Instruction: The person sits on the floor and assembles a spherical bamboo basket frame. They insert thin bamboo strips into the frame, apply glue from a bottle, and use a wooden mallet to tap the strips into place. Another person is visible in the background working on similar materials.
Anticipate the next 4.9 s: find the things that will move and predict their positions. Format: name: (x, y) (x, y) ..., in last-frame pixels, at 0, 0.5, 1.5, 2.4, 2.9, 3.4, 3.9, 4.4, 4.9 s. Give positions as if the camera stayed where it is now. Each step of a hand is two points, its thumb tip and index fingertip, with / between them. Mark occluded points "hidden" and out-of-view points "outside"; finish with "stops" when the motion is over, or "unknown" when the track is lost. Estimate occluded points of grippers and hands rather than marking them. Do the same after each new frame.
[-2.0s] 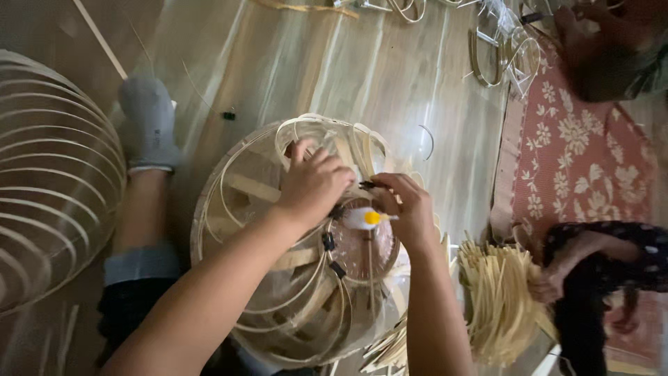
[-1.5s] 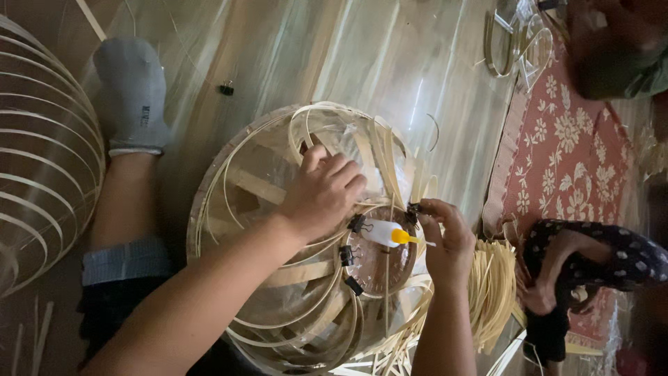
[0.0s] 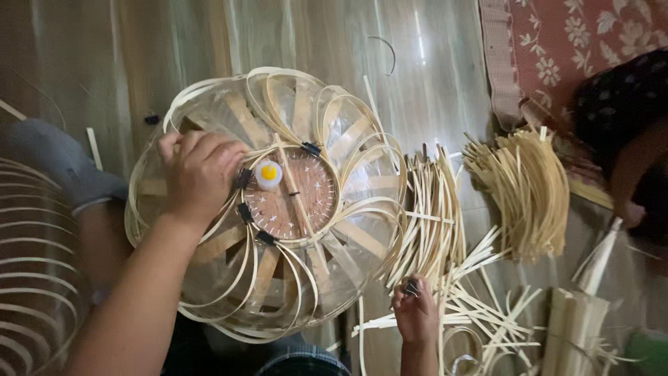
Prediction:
white glue bottle with yellow nozzle: (268, 174) (268, 174) (340, 170) (324, 185) (314, 179) (311, 176) (326, 175) (433, 218) (394, 283)
black binder clip: (411, 287) (356, 322) hidden hidden hidden hidden hidden hidden hidden
left hand: (243, 155)/(242, 151) (251, 154)/(249, 153) (239, 161)/(245, 157) (238, 161)/(244, 158) (239, 162)/(243, 158) (240, 164)/(243, 160) (237, 164)/(243, 160) (246, 166)/(250, 166) (247, 168)/(252, 166)
right hand: (421, 286)/(412, 281) (362, 319)/(362, 314) (337, 180)/(342, 159) (321, 190)/(332, 170) (311, 182)/(321, 166) (304, 178)/(319, 162) (324, 176)/(334, 162) (428, 236)/(427, 209) (382, 278)/(389, 272)

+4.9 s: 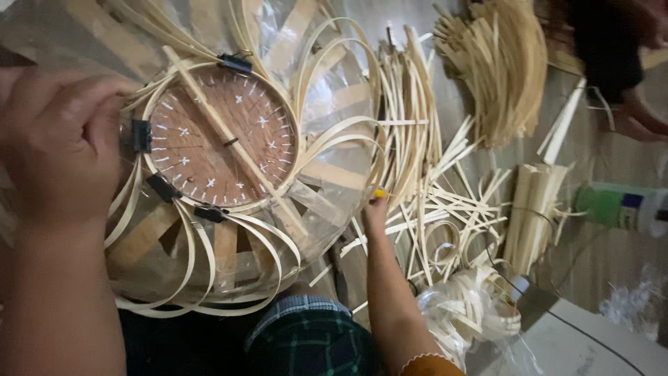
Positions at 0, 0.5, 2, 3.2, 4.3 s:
white glue bottle with yellow nozzle: (376, 196) hidden hidden hidden (367, 208)
black binder clip: (235, 64) (235, 64) (239, 73) (151, 61) (151, 61)
left hand: (122, 114)/(127, 110) (129, 99)/(139, 97) (97, 115)/(109, 109) (79, 97)/(91, 98) (181, 270)/(176, 247)
right hand: (363, 193)/(369, 186) (382, 184)/(373, 183) (234, 91)/(230, 66) (260, 156)/(239, 109) (320, 286)/(322, 264)

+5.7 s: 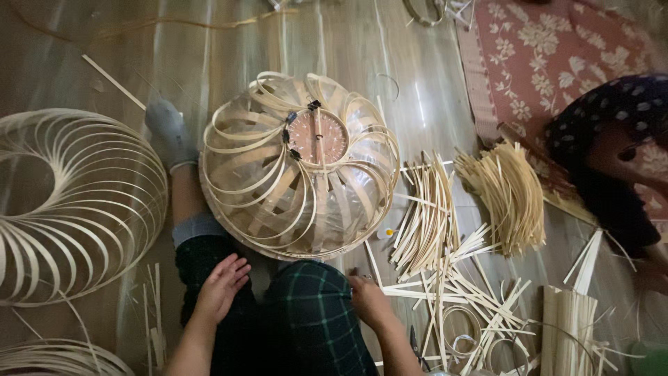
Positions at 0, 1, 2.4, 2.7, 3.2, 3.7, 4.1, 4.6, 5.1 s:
left hand: (231, 266)/(235, 255) (169, 293)/(173, 287) (156, 266)/(147, 238) (153, 266)/(145, 244) (147, 272)/(139, 252) (114, 276)/(107, 261) (189, 244)/(189, 226) (250, 238)/(248, 226) (234, 258)/(227, 248)
right hand: (351, 288)/(346, 278) (271, 284)/(274, 252) (317, 298)/(323, 268) (329, 311)/(335, 283) (337, 317)/(341, 289) (325, 311)/(326, 281) (317, 309)/(316, 276) (288, 291)/(280, 272) (345, 271)/(345, 258)

